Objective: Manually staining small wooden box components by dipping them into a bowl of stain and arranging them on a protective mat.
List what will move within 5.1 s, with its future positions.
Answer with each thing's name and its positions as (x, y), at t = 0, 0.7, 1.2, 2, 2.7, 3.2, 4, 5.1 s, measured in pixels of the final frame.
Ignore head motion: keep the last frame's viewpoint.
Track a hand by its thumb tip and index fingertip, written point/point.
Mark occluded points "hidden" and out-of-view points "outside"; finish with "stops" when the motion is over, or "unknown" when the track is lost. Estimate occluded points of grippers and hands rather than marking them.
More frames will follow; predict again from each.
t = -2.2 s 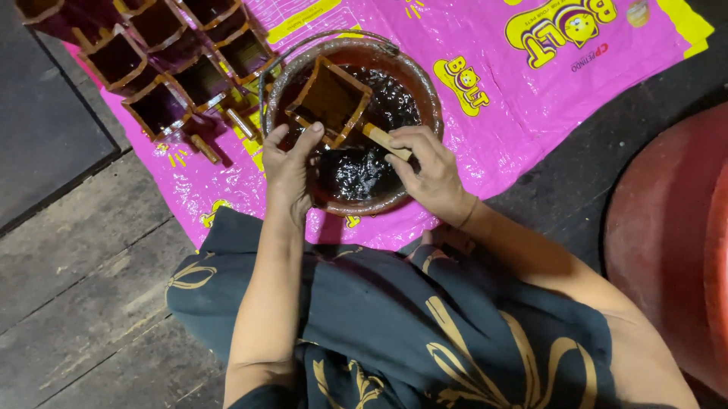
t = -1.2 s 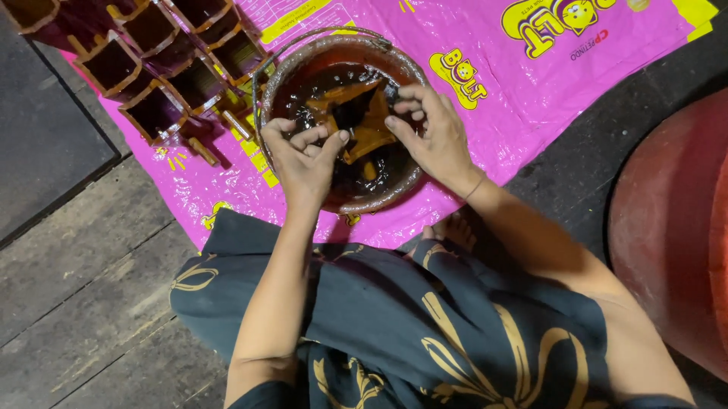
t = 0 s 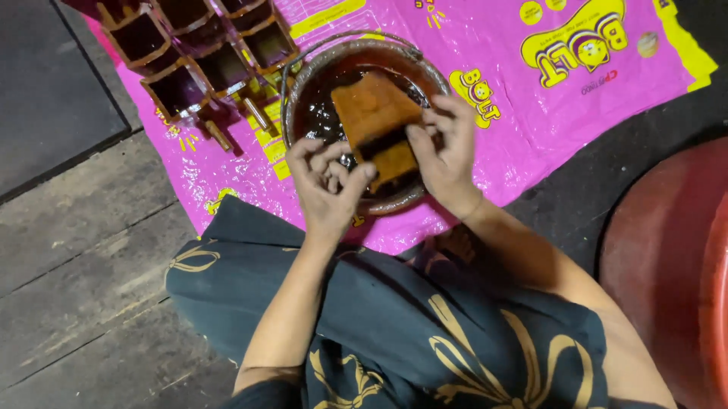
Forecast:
small wooden box with peg handle: (380, 127) (381, 118) (380, 120) (378, 120) (395, 128) (395, 118) (412, 105) (395, 108)
left hand: (367, 162)/(319, 139) (367, 153)/(321, 128) (374, 156)/(319, 130) (388, 149)/(365, 88) (345, 129)/(296, 102) (391, 157)/(329, 127) (390, 145)/(323, 97) (382, 153)/(332, 110)
right hand: (408, 124)/(437, 98) (411, 117)/(439, 92) (417, 113)/(437, 99) (393, 134)/(374, 99) (415, 113)/(411, 59) (423, 104)/(450, 57) (446, 116)/(480, 86) (427, 119)/(455, 85)

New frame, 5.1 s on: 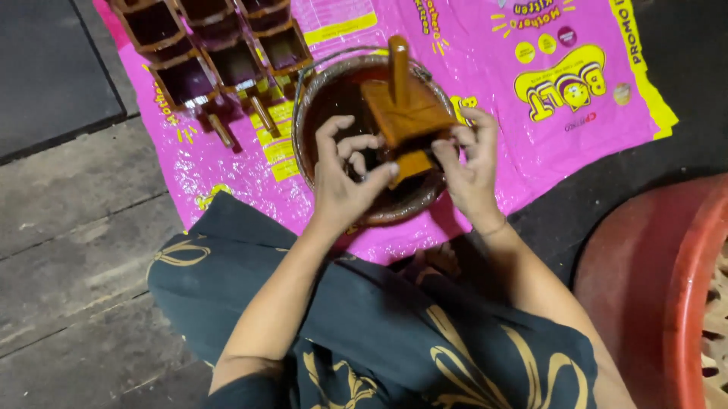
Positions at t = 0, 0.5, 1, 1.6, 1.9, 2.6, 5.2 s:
small wooden box with peg handle: (409, 125) (403, 126) outside outside outside outside outside
left hand: (394, 165)/(350, 120) (393, 158)/(349, 118) (306, 130)/(273, 105) (313, 138)/(278, 115) (310, 135)/(276, 114) (308, 131)/(275, 109) (350, 161)/(320, 132)
right hand: (437, 139)/(466, 110) (435, 127)/(457, 104) outside outside outside outside outside

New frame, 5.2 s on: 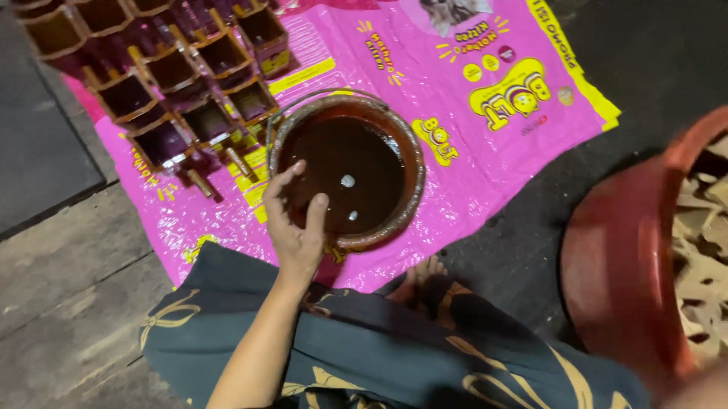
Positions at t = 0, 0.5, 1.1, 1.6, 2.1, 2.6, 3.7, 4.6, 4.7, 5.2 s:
small wooden box with peg handle: hidden (406, 178) (358, 173) (352, 171) (346, 177) (343, 161) (351, 156) (375, 152) (380, 150) (408, 123)
left hand: (322, 195)/(290, 174) (391, 213)/(371, 182) (361, 198)/(347, 188) (297, 207)/(274, 191) (291, 208)/(273, 198) (308, 191)/(282, 178) (342, 174)/(298, 168) (365, 176)/(321, 165) (372, 176)/(324, 164) (389, 179)/(333, 168)
right hand: (688, 149)/(721, 107) (453, 162)/(459, 134) (392, 180)/(385, 171) (366, 173)/(361, 168) (357, 178)/(357, 175) (371, 172)/(372, 166) (393, 184)/(395, 178) (405, 147)/(410, 124) (406, 143)/(412, 119) (448, 130)/(461, 93)

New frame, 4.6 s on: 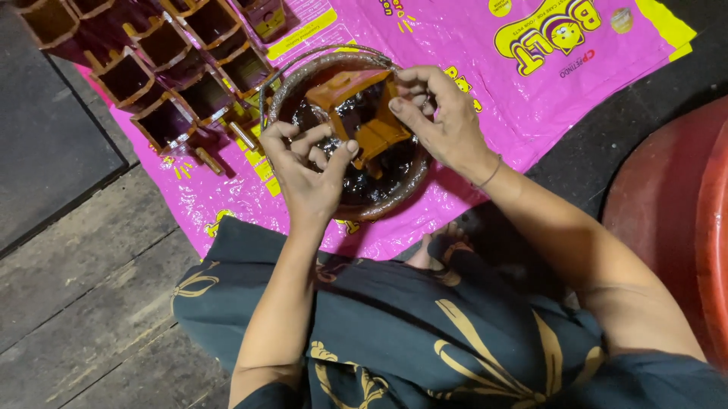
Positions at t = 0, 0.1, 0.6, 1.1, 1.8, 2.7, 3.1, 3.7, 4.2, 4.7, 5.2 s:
small wooden box with peg handle: (361, 115) (363, 113) (374, 80) (368, 120) (363, 132) (363, 136) (367, 125) (365, 123) (367, 132) (359, 138) (350, 126)
left hand: (350, 144)/(300, 135) (354, 144)/(300, 134) (358, 148)/(286, 142) (362, 180)/(309, 161) (360, 173)/(315, 147) (360, 172)/(316, 148) (369, 183)/(322, 155) (360, 181)/(316, 155) (369, 187)/(320, 155) (360, 179)/(310, 147) (348, 179)/(297, 152)
right hand: (396, 106)/(401, 78) (393, 102)/(402, 72) (425, 84)/(444, 35) (400, 133)/(428, 98) (398, 124)/(417, 95) (396, 120)/(417, 88) (401, 131)/(434, 95) (396, 134)/(429, 98) (405, 135)/(430, 102) (392, 128)/(413, 96) (382, 135)/(405, 102)

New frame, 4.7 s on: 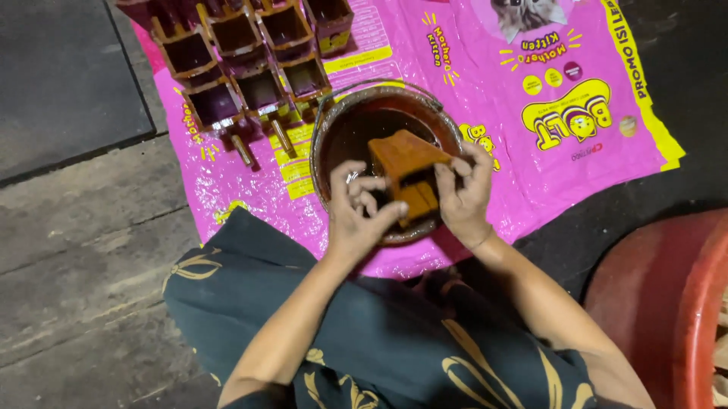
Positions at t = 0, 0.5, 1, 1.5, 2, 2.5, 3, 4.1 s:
small wooden box with peg handle: (411, 172) (404, 158) (402, 170) (428, 14) (371, 39) (352, 62) (351, 58) (351, 65)
left hand: (403, 209)/(364, 167) (391, 206)/(349, 169) (394, 206)/(352, 167) (322, 193)/(286, 176) (284, 189)/(264, 179) (281, 186)/(261, 177) (282, 179)/(263, 169) (284, 179)/(266, 171)
right hand: (441, 169)/(468, 146) (429, 173)/(459, 150) (430, 166)/(449, 145) outside (379, 15)/(391, 4) (354, 42)/(362, 32) (356, 41)/(365, 35) (353, 48)/(361, 45)

